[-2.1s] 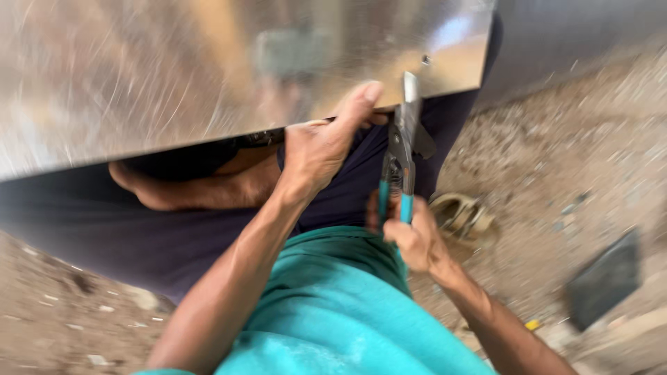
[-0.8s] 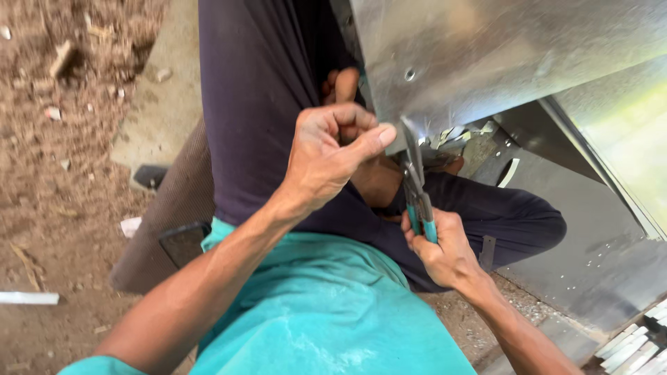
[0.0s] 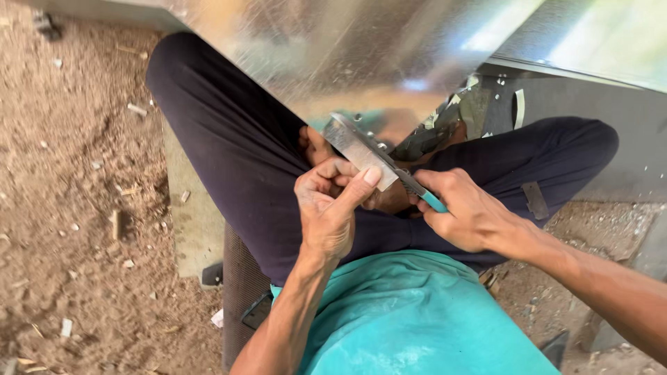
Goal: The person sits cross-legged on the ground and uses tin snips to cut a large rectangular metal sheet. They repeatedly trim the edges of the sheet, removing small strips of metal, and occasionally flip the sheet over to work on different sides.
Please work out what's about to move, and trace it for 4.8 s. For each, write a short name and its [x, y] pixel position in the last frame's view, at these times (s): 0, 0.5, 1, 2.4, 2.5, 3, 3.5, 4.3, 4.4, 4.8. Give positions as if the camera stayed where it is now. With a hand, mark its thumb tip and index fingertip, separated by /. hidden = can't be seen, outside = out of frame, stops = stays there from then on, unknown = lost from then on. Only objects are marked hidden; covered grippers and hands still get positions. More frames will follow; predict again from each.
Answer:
large shiny metal sheet: [360, 57] [382, 13] [229, 9] [405, 34] [412, 36] [408, 42] [282, 25] [286, 10] [282, 9] [269, 27]
tin snips with teal handles: [398, 172] [458, 189] [329, 150] [471, 176] [477, 174] [475, 172] [413, 196] [356, 89] [344, 102] [300, 122]
left hand: [369, 176]/[362, 182] [320, 120]/[320, 117] [166, 135]/[177, 118] [472, 119]/[471, 121] [473, 121]/[472, 123] [466, 129]/[465, 128] [294, 114]/[292, 96] [252, 86]/[261, 77] stops
right hand: [427, 206]/[420, 200] [457, 233]/[449, 228] [393, 198]/[359, 178] [413, 241]/[404, 198] [417, 239]/[410, 196] [417, 226]/[409, 205] [422, 242]/[410, 229] [412, 142]/[397, 133] [393, 173]/[372, 152] [331, 195]/[323, 187]

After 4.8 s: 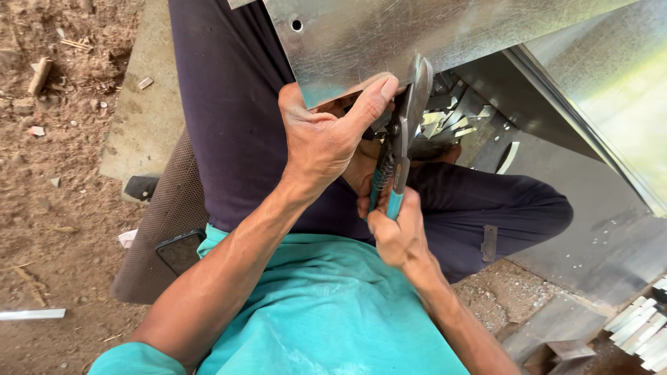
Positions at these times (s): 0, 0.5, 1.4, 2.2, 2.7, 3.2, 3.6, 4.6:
large shiny metal sheet: [422, 40] [428, 49] [394, 58] [393, 4] [579, 56] [608, 139] [567, 134] [543, 116]
tin snips with teal handles: [400, 141] [437, 139] [402, 131] [391, 225] [366, 244] [340, 264] stops
small dark metal marking gauge: [489, 243] [489, 243] [489, 243] [489, 243] [489, 243] hidden hidden [543, 301]
left hand: [389, 91]/[388, 81] [366, 95]/[368, 88] [344, 102]/[343, 95] outside [601, 234]/[628, 220] outside [501, 269]/[476, 236] [556, 213]/[611, 236]
right hand: [379, 214]/[371, 202] [454, 202]/[436, 182] [411, 206]/[406, 188] [425, 252]/[410, 239] [458, 187]/[445, 174] [519, 280]/[506, 274] [593, 283]/[577, 284] [575, 307]/[584, 308]

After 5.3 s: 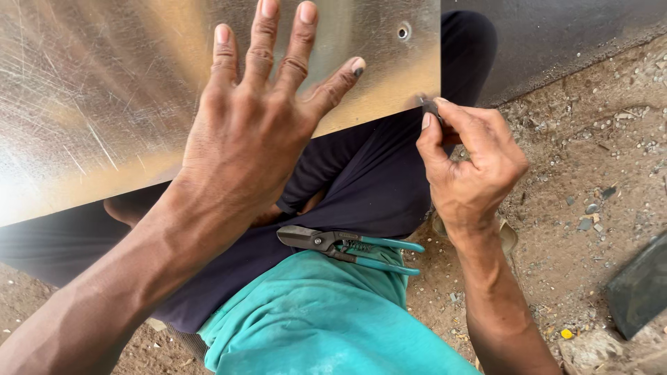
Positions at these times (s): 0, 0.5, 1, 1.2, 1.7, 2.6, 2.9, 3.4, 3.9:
large shiny metal sheet: [198, 89] [198, 89] [198, 89] [198, 89] [198, 89] [170, 174] [154, 191] [157, 159] [177, 143]
tin snips with teal handles: [342, 246] [342, 246] [342, 246] [342, 246] [342, 246] [347, 179] [324, 181] [369, 168] [364, 189]
small dark metal marking gauge: [431, 110] [436, 114] [441, 118] [412, 124] [392, 149] stops
left hand: [280, 129]/[355, 69] [309, 135]/[359, 68] [294, 127]/[364, 78] [301, 127]/[364, 80] [352, 219]/[349, 170] [157, 280]/[166, 243] [146, 294]/[154, 253] [164, 231]/[168, 201] [280, 160]/[287, 141]
right hand: [418, 118]/[428, 104] [371, 148]/[378, 144] [446, 123]/[452, 104] [397, 142]/[410, 129] [417, 213]/[429, 186] [355, 276]/[330, 246] [333, 270]/[313, 245] [362, 268]/[342, 239] [333, 283]/[314, 234]

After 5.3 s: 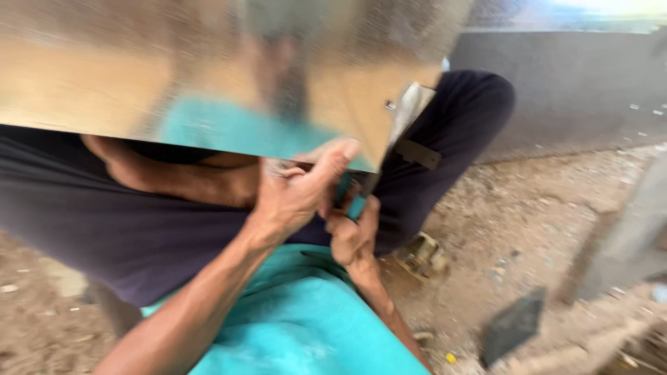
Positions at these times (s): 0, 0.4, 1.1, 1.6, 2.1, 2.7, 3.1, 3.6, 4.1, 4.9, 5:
large shiny metal sheet: [229, 71] [255, 21] [344, 51] [294, 91] [287, 74] [315, 79] [281, 93] [317, 61] [314, 60] [291, 60] [293, 62]
tin snips with teal handles: [384, 156] [439, 183] [464, 158] [416, 219] [368, 171] [371, 174] [402, 196] [439, 166] [432, 171] [391, 155] [388, 151]
left hand: [347, 150]/[350, 143] [385, 109]/[383, 97] [482, 106]/[468, 96] [287, 163]/[281, 147] [268, 176]/[246, 122] [293, 182]/[293, 153] [294, 165]/[295, 136] [437, 111]/[436, 99] [337, 92]/[341, 89] [312, 92]/[317, 78] [299, 96]/[304, 80]
right hand: [339, 216]/[333, 207] [396, 248]/[377, 201] [390, 210]/[381, 198] [442, 263]/[421, 238] [416, 218]/[392, 194] [415, 219]/[411, 208] [419, 254]/[399, 236] [397, 225]/[387, 209] [406, 232]/[390, 215] [413, 219]/[393, 200] [414, 217]/[394, 198]

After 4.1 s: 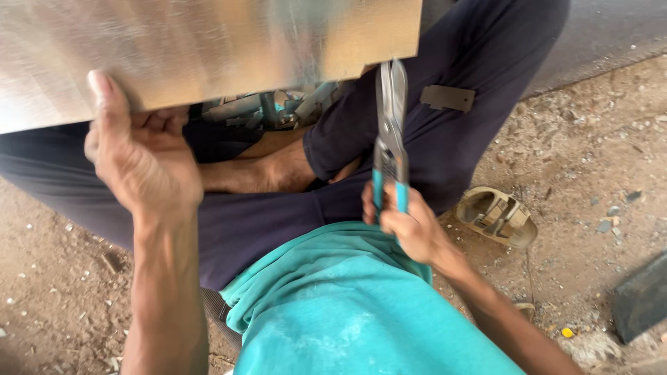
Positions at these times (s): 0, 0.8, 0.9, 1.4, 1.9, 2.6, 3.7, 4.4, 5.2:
large shiny metal sheet: [203, 50] [192, 57] [196, 58] [209, 38] [249, 23] [294, 44] [290, 39] [271, 48] [247, 58]
tin snips with teal handles: [391, 144] [354, 135] [350, 131] [417, 173] [468, 164] [477, 112] [473, 117] [438, 120] [420, 198]
left hand: [240, 78]/[256, 74] [215, 84]/[232, 70] [208, 91]/[221, 75] [246, 97]/[250, 60] [401, 58]/[416, 59] [399, 53]/[418, 58] [405, 46]/[412, 44] [431, 54]/[429, 31] [467, 56]/[463, 47]
right hand: [385, 217]/[368, 201] [383, 202]/[364, 185] [384, 200]/[366, 182] [420, 223]/[409, 219] [477, 228]/[457, 204] [499, 165]/[492, 167] [496, 185]/[480, 170] [405, 199]/[392, 171] [412, 245]/[406, 237]

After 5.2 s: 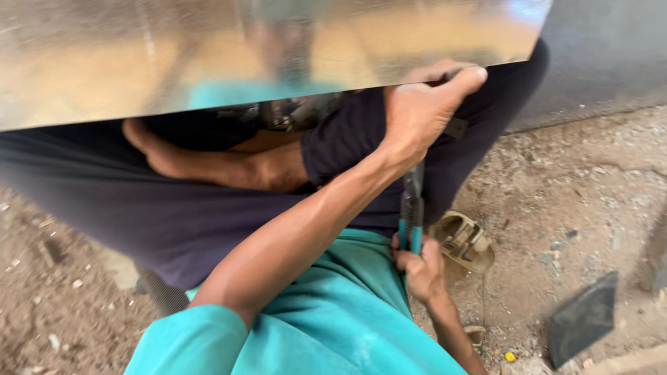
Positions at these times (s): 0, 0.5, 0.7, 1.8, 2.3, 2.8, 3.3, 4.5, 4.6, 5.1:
large shiny metal sheet: [261, 50] [277, 49] [240, 54] [175, 66] [191, 50] [258, 47] [233, 46] [139, 106] [119, 119] [162, 111]
tin snips with teal handles: [413, 208] [423, 195] [430, 210] [362, 135] [376, 118] [448, 163] [396, 162] [315, 116] [314, 130] [356, 124]
left hand: [477, 73]/[471, 66] [459, 98]/[462, 71] [269, 110]/[277, 97] [319, 56]/[320, 43] [366, 48]/[368, 41] [389, 94]/[384, 92] outside [172, 122]/[184, 104] [201, 114]/[205, 97] [293, 90]/[295, 73]
right hand: [402, 255]/[396, 247] [412, 253]/[402, 244] [412, 252]/[402, 241] [348, 213]/[336, 186] [335, 181]/[340, 182] [413, 224]/[404, 213] [399, 228]/[387, 221] [363, 166]/[349, 160] [348, 198]/[330, 182] [361, 186]/[363, 180]

